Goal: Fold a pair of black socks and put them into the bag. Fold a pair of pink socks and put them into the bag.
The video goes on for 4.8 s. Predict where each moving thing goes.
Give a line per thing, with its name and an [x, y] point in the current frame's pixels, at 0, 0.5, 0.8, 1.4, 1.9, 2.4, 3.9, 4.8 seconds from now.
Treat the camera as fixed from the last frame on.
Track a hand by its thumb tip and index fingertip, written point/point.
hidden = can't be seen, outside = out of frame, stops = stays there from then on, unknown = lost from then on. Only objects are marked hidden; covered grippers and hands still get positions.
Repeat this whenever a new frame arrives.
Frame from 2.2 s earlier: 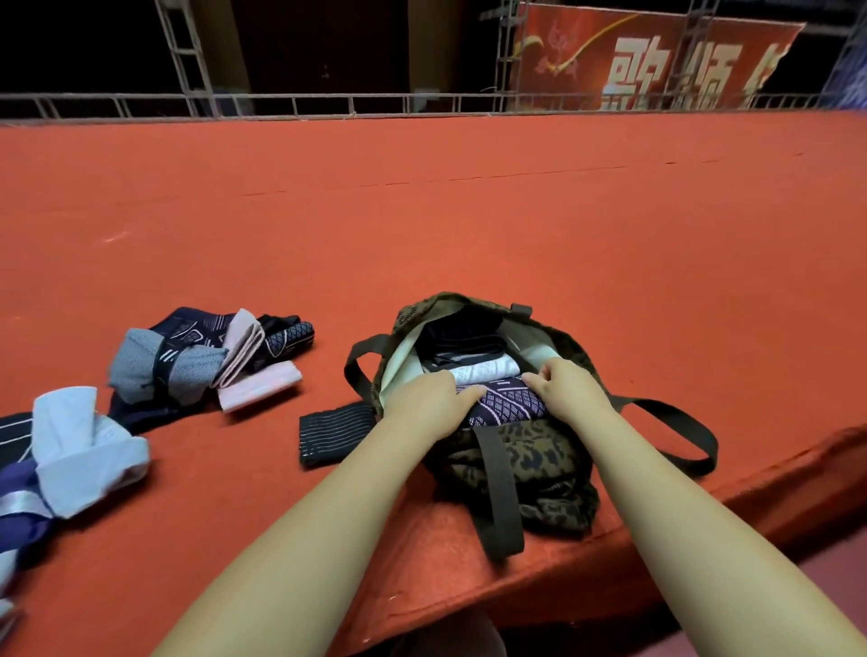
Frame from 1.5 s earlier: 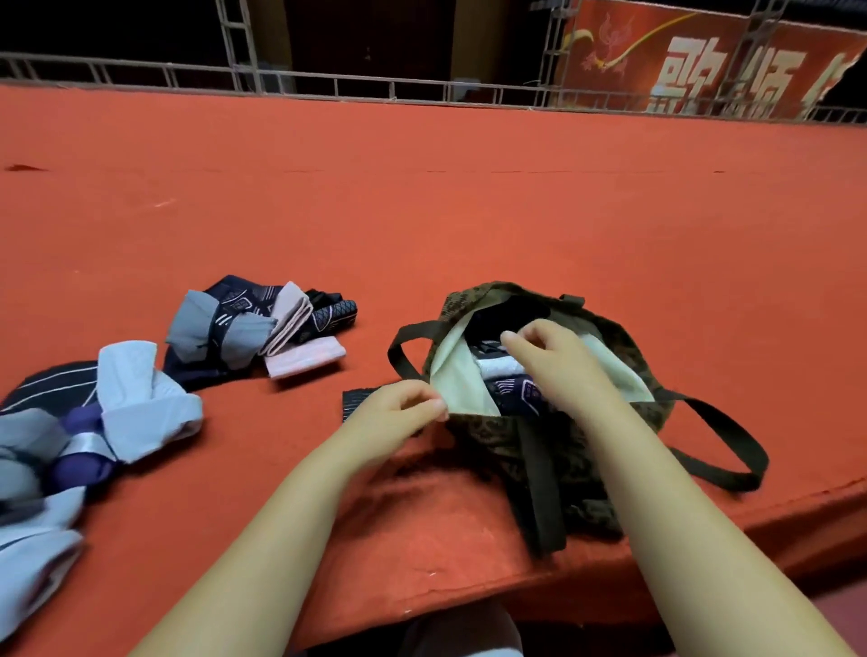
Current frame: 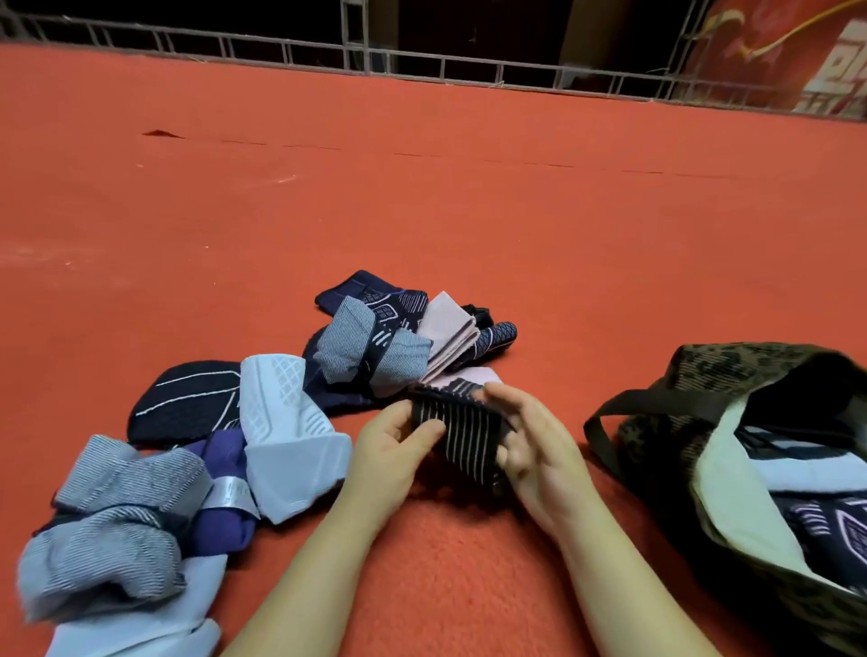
black pinstriped sock: [461, 433] [493, 446] [494, 462] [467, 473] [475, 459] [719, 536] outside outside
pink sock: [467, 378] [467, 378] [467, 378] [467, 378] [467, 378] [467, 378] [467, 378] [517, 486]
left hand: [443, 421]/[446, 422] [482, 473]/[475, 430] [486, 470]/[479, 448] [427, 412]/[471, 448] [460, 467]/[468, 430] [716, 504]/[671, 430] [469, 461]/[477, 460] [457, 435]/[452, 427]
right hand: [510, 405]/[480, 394] [512, 408]/[485, 401] [530, 394]/[506, 407] [476, 457]/[452, 439] [495, 421]/[491, 410] [755, 532]/[741, 518] [544, 476]/[541, 442] [568, 469]/[559, 474]

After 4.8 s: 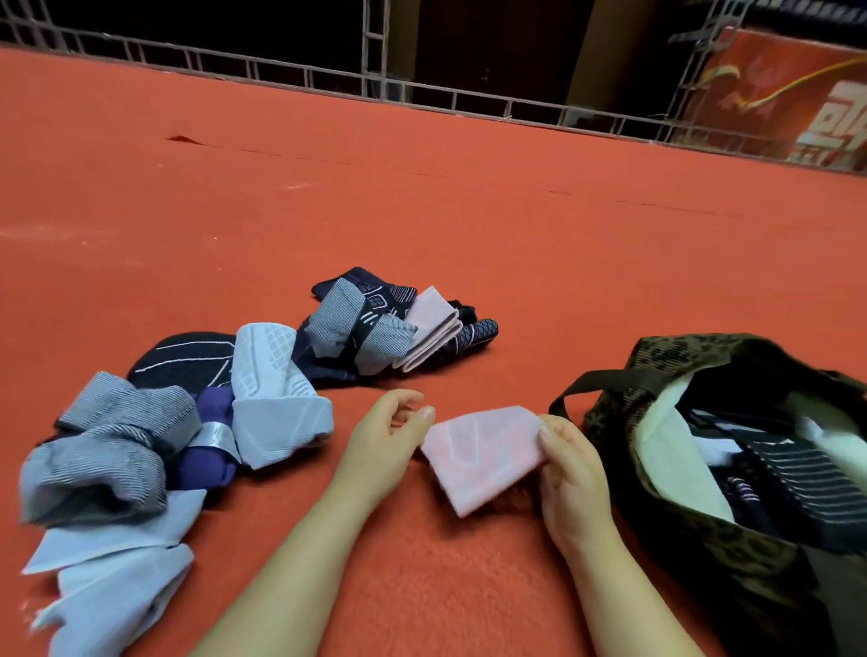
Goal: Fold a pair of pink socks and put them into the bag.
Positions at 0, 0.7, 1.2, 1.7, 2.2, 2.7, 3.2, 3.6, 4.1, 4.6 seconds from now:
pink sock: [484, 455] [484, 473] [476, 319] [465, 517] [460, 519] [463, 506] [461, 520] [455, 525] [464, 537] [633, 537]
left hand: [432, 407]/[428, 399] [447, 415]/[450, 413] [472, 278]/[450, 216] [437, 491]/[413, 434] [437, 562]/[443, 500] [444, 619]/[462, 531] [424, 512]/[417, 519] [425, 491]/[408, 468] [446, 533]/[432, 517] [594, 471]/[588, 478]
right hand: [529, 436]/[523, 445] [496, 408]/[497, 430] [524, 275]/[512, 301] [497, 461]/[503, 479] [487, 567]/[482, 539] [487, 541]/[477, 533] [486, 545]/[500, 497] [491, 503]/[508, 491] [491, 527]/[506, 530] [699, 564]/[739, 483]

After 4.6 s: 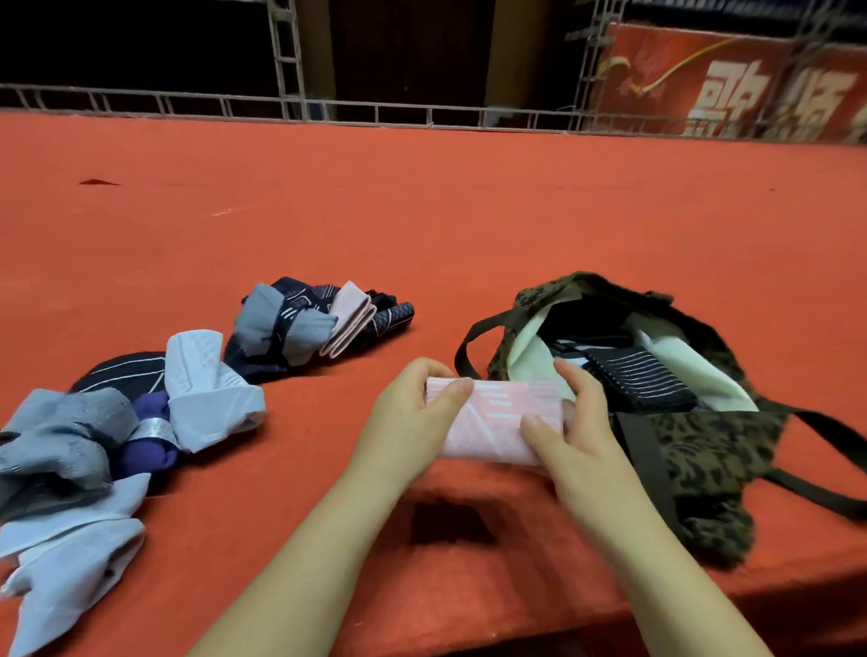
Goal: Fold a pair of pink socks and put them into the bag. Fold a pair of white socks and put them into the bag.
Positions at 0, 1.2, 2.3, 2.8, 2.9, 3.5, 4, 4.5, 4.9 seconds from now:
pink sock: [494, 420] [597, 353] [617, 350] stops
white patterned sock: [209, 392] [209, 392] [208, 363] [294, 389] [300, 393] [340, 418] [356, 393] [359, 401] [366, 405]
left hand: [464, 380]/[460, 385] [601, 338]/[600, 348] [269, 386]/[251, 376] [311, 370]/[296, 385] unknown
right hand: [524, 418]/[546, 359] [646, 329]/[619, 328] [343, 417]/[341, 404] [373, 373]/[367, 368] unknown

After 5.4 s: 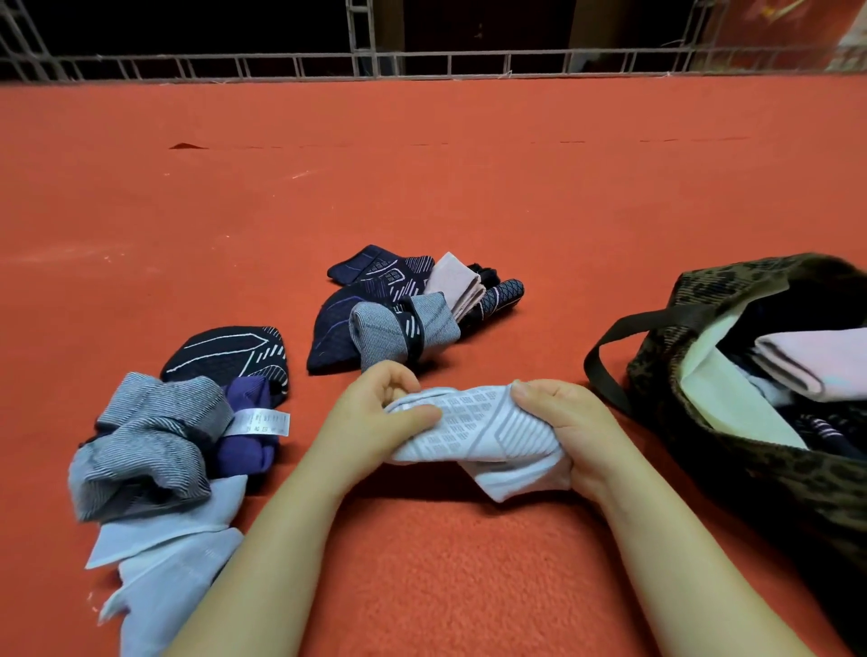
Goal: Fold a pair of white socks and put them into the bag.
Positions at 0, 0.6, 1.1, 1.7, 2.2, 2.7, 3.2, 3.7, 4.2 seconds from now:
white patterned sock: [481, 436] [433, 444] [492, 419] [484, 434] [433, 502] [447, 441] [474, 438] [474, 452] [462, 422]
left hand: [436, 411]/[421, 398] [399, 357]/[412, 378] [427, 393]/[401, 365] [382, 353]/[404, 357] [382, 354]/[387, 358] [353, 331]/[344, 322] [455, 420]/[444, 408] [425, 396]/[454, 404] [399, 442]/[454, 379]
right hand: [504, 389]/[499, 405] [428, 479]/[446, 430] [496, 376]/[507, 405] [498, 365]/[495, 396] [468, 392]/[445, 414] [474, 441]/[437, 414] [559, 348]/[466, 368] [549, 355]/[556, 360] [500, 361]/[464, 386]

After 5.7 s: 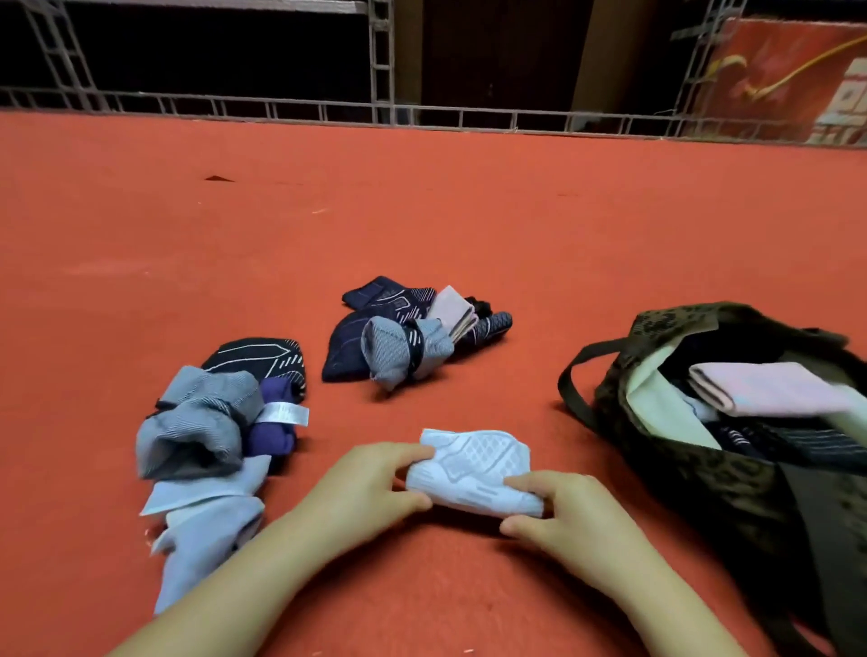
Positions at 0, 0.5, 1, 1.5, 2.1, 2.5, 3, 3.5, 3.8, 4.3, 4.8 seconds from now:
white patterned sock: [473, 473] [495, 527] [488, 525] [496, 543] [770, 444] outside outside [816, 442] [840, 458] outside outside
green leopard-print bag: [745, 447] [745, 447] [745, 447] [745, 447] [745, 447] [745, 447] [728, 455] [745, 451] [747, 465] [747, 474] [740, 483]
left hand: [431, 493]/[444, 441] [448, 536]/[437, 539] [447, 476]/[441, 490] [474, 526]/[443, 519] [732, 427]/[708, 385] outside/[847, 387] outside/[828, 529] outside outside outside outside
right hand: [496, 525]/[496, 484] [520, 556]/[556, 565] [534, 484]/[550, 487] [530, 514]/[552, 540] [825, 460]/outside outside outside outside/[854, 428] outside/[854, 453] outside outside

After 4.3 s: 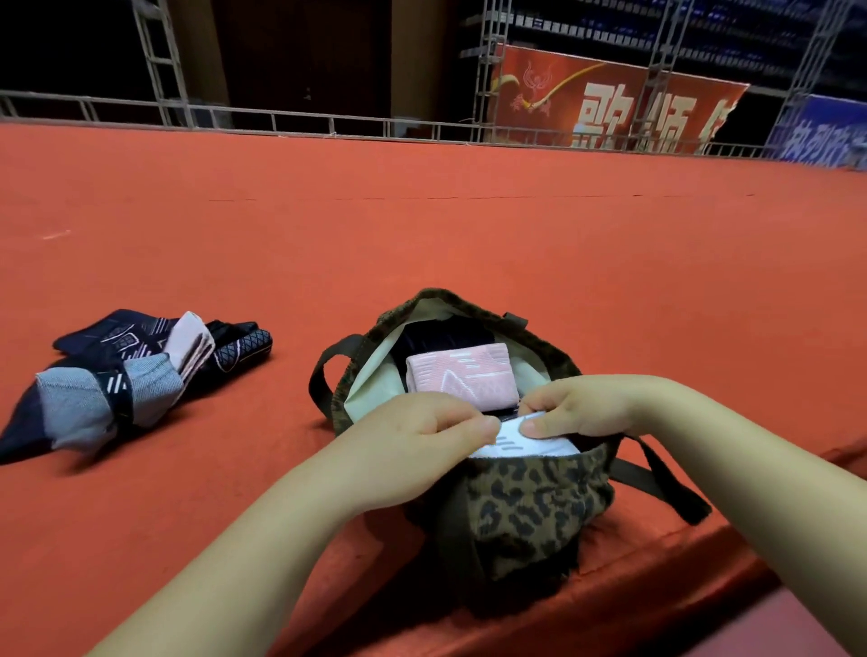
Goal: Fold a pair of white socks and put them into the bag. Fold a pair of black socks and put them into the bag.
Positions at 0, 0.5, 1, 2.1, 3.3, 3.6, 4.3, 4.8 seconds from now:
pink sock: [461, 375] [461, 375] [466, 370] [508, 402] stops
white patterned sock: [522, 439] [532, 449] [500, 444] [500, 444] hidden hidden hidden hidden
black patterned sock with grey lining: [108, 401] [108, 401] [108, 401] [108, 401] [46, 404] [101, 417] [143, 471] [160, 444]
green leopard-print bag: [474, 436] [478, 444] [475, 417] stops
left hand: [503, 423]/[486, 450] [528, 431]/[501, 469] [454, 353]/[458, 368] [307, 375]/[321, 388] [43, 420]/[36, 406] [99, 442]/[89, 450] [49, 420]/[44, 453] [69, 443]/[61, 454]
right hand: [515, 429]/[527, 443] [545, 463]/[596, 484] [534, 360]/[498, 389] [353, 342]/[357, 352] [111, 392]/[52, 439] [143, 380]/[125, 441] [139, 440]/[151, 440] [163, 397]/[168, 414]

